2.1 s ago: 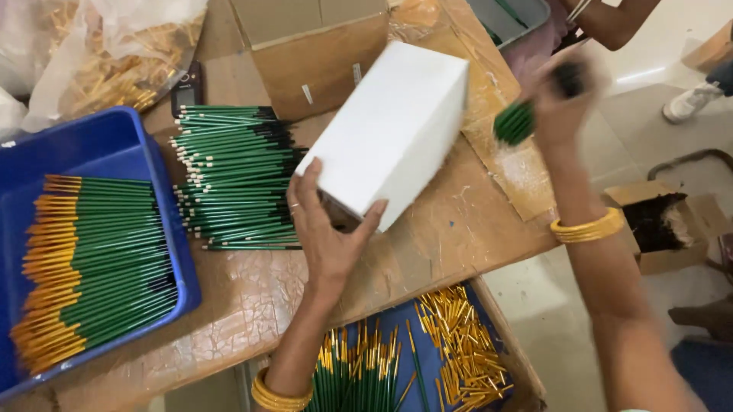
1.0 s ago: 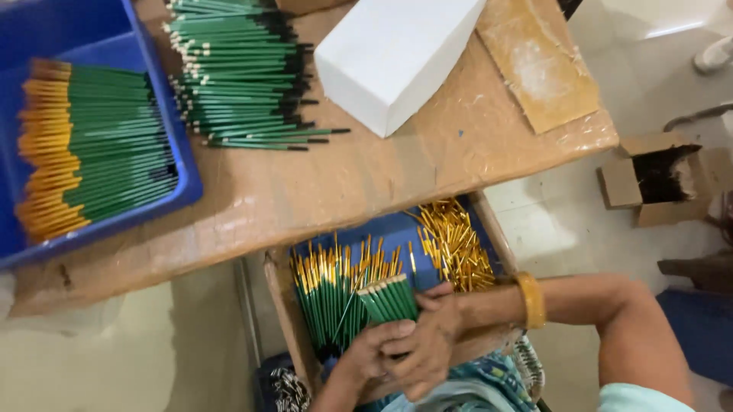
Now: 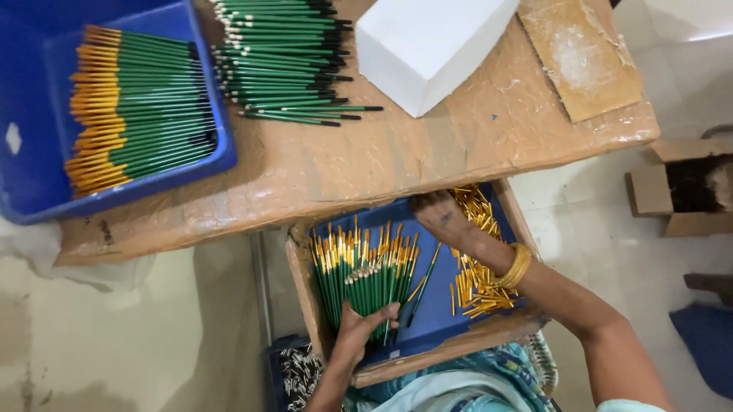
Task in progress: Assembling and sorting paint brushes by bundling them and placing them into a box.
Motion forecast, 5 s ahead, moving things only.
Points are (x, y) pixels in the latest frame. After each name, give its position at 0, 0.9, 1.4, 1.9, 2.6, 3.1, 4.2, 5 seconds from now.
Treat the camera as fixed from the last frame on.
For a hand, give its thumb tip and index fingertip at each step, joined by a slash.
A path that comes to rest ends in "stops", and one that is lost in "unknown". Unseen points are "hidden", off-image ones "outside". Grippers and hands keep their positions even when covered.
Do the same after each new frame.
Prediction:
bundle of green brush handles: (371, 293) (368, 295) (385, 305) (357, 299) (367, 293) (378, 300) (387, 300) (356, 305)
gold brush tip: hidden (424, 241) (422, 258) hidden hidden hidden hidden hidden
left hand: (394, 306)/(390, 298) (392, 307)/(390, 293) (402, 310)/(393, 293) (383, 305)/(377, 295) (393, 303)/(391, 292) (394, 304)/(382, 289) (413, 316)/(407, 295) (379, 315)/(374, 311)
right hand: (426, 208)/(417, 188) (429, 233)/(423, 241) (418, 256)/(419, 263) (435, 235)/(438, 226) (426, 240)/(420, 243) (437, 244)/(431, 245) (420, 250)/(417, 255) (440, 215)/(438, 204)

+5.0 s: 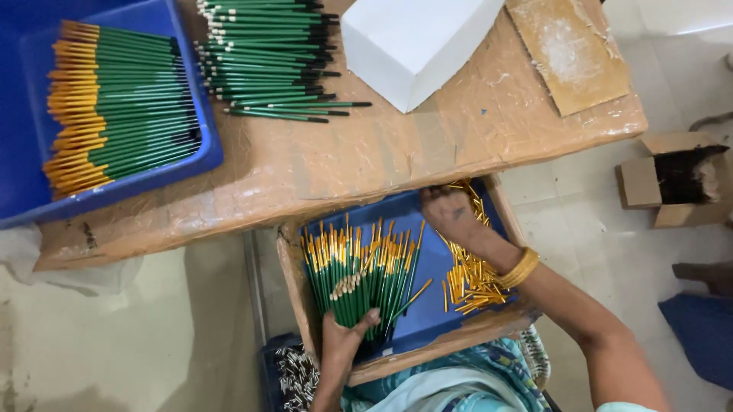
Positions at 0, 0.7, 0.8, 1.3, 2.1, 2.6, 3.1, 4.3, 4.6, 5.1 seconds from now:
bundle of green brush handles: (352, 302) (370, 287) (371, 287) (370, 294) (350, 291) (361, 286) (359, 308) (356, 288) (367, 290) (352, 305)
gold brush tip: hidden (420, 234) (418, 237) (414, 253) hidden hidden hidden hidden hidden hidden
left hand: (375, 312)/(370, 307) (397, 297)/(390, 279) (398, 299)/(392, 282) (385, 298)/(374, 288) (379, 299)/(375, 285) (386, 296)/(387, 285) (381, 318)/(371, 314) (381, 296)/(381, 286) (394, 294)/(386, 282) (374, 314)/(369, 311)
right hand: (434, 210)/(432, 199) (420, 233)/(415, 239) (419, 235)/(415, 241) (423, 249)/(424, 254) (426, 220)/(423, 213) (411, 242)/(409, 246) (424, 220)/(432, 216) (412, 235)/(407, 240) (413, 248)/(413, 254) (444, 225)/(437, 216)

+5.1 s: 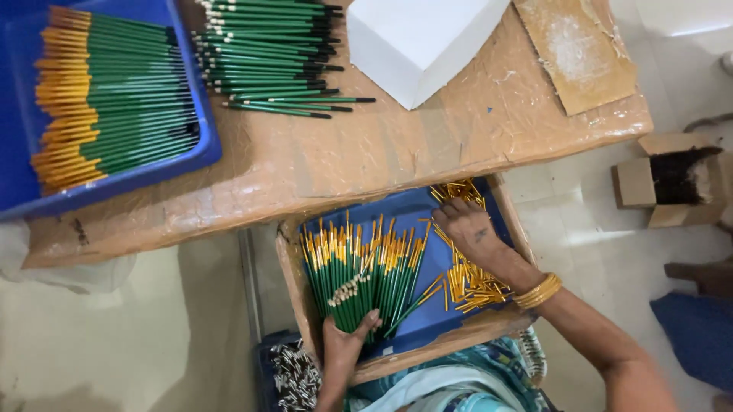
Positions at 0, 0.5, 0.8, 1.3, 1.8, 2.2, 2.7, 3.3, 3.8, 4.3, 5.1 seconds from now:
bundle of green brush handles: (352, 304) (364, 289) (370, 292) (349, 310) (348, 300) (368, 304) (374, 290) (350, 307) (365, 292) (385, 306) (363, 290)
gold brush tip: hidden hidden hidden hidden hidden hidden hidden hidden (425, 242) (418, 256) hidden
left hand: (374, 314)/(369, 310) (392, 300)/(390, 287) (400, 297)/(393, 288) (371, 316)/(366, 313) (371, 312)/(366, 304) (394, 316)/(394, 304) (405, 300)/(399, 289) (374, 315)/(370, 313) (389, 300)/(390, 291) (393, 309)/(383, 290) (390, 299)/(388, 288)
right hand: (447, 225)/(439, 215) (423, 238)/(418, 243) (416, 257)/(413, 262) (438, 228)/(434, 218) (437, 217)/(436, 210) (432, 252)/(426, 254) (424, 255)/(424, 259) (440, 227)/(440, 220) (427, 240)/(421, 243) (415, 254)/(418, 261) (415, 242)/(414, 249)

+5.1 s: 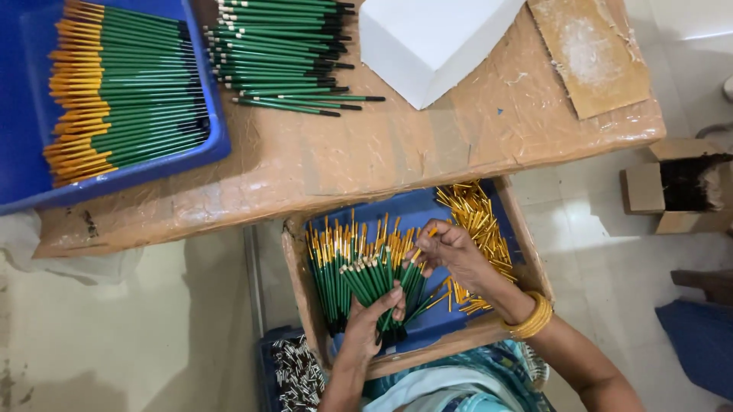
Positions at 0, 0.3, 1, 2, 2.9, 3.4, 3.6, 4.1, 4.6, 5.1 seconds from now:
bundle of green brush handles: (370, 284) (385, 303) (365, 284) (362, 300) (373, 285) (406, 308) (368, 310) (361, 289) (376, 289) (355, 309)
gold brush tip: (426, 239) (416, 253) hidden hidden hidden hidden hidden hidden hidden hidden
gold brush tip: hidden hidden hidden hidden (436, 238) (428, 258) hidden hidden hidden hidden
gold brush tip: hidden hidden hidden hidden hidden hidden hidden (433, 225) (426, 252) hidden
left hand: (396, 294)/(395, 283) (395, 305)/(383, 289) (389, 295)/(384, 293) (382, 296)/(374, 291) (397, 294)/(399, 283) (400, 319)/(401, 293) (384, 315)/(373, 298) (388, 297)/(386, 283) (406, 295)/(403, 289) (379, 314)/(375, 309)
right hand: (423, 237)/(422, 245) (418, 248)/(418, 251) (437, 212)/(437, 205) (447, 241)/(438, 233) (435, 237)/(428, 243) (422, 262)/(423, 270) (427, 218)/(443, 216) (434, 213)/(435, 206) (423, 253)/(422, 256) (447, 236)/(434, 224)

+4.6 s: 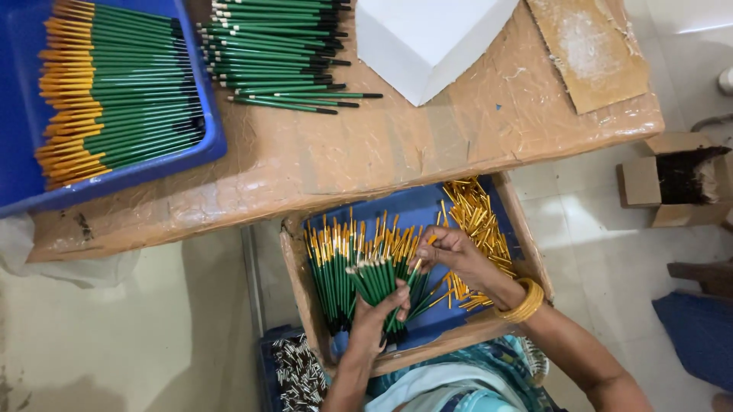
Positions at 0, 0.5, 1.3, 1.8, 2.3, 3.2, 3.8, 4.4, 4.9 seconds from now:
bundle of green brush handles: (376, 285) (354, 305) (361, 291) (346, 307) (361, 291) (336, 304) (366, 283) (351, 304) (358, 288)
left hand: (406, 291)/(403, 284) (378, 310)/(375, 305) (395, 297)/(392, 292) (367, 309)/(361, 303) (385, 298)/(388, 286) (359, 308)/(355, 298) (390, 291)/(393, 282) (370, 313)/(360, 304) (384, 295)/(384, 285)
right hand: (423, 248)/(421, 252) (447, 231)/(433, 220) (415, 251)/(415, 254) (440, 214)/(442, 211) (418, 239)/(413, 245) (444, 206)/(441, 194) (427, 233)/(423, 240) (432, 210)/(427, 197) (415, 236)/(410, 240)

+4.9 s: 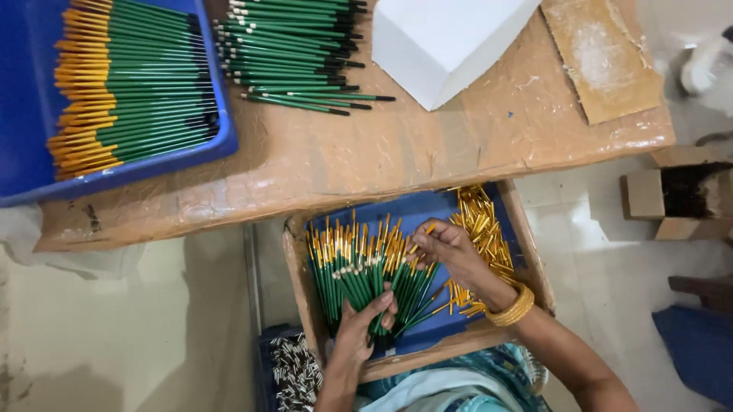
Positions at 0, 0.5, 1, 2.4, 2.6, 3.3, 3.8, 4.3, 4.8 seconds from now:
bundle of green brush handles: (362, 287) (392, 302) (341, 305) (347, 303) (349, 300) (369, 284) (347, 303) (367, 283) (370, 292)
gold brush tip: hidden hidden hidden hidden hidden hidden hidden (430, 235) (409, 248)
left hand: (388, 296)/(388, 286) (395, 302)/(385, 291) (362, 312)/(359, 308) (368, 309)/(367, 302) (373, 303)/(370, 293) (401, 291)/(402, 284) (369, 308)/(369, 298) (390, 293)/(393, 282) (395, 292)/(394, 284)
right hand: (421, 237)/(416, 241) (417, 250)/(417, 256) (442, 209)/(433, 200) (455, 206)/(450, 199) (448, 219)/(446, 211) (424, 248)/(423, 251) (454, 207)/(453, 196) (430, 237)/(427, 240) (411, 264)/(411, 269)

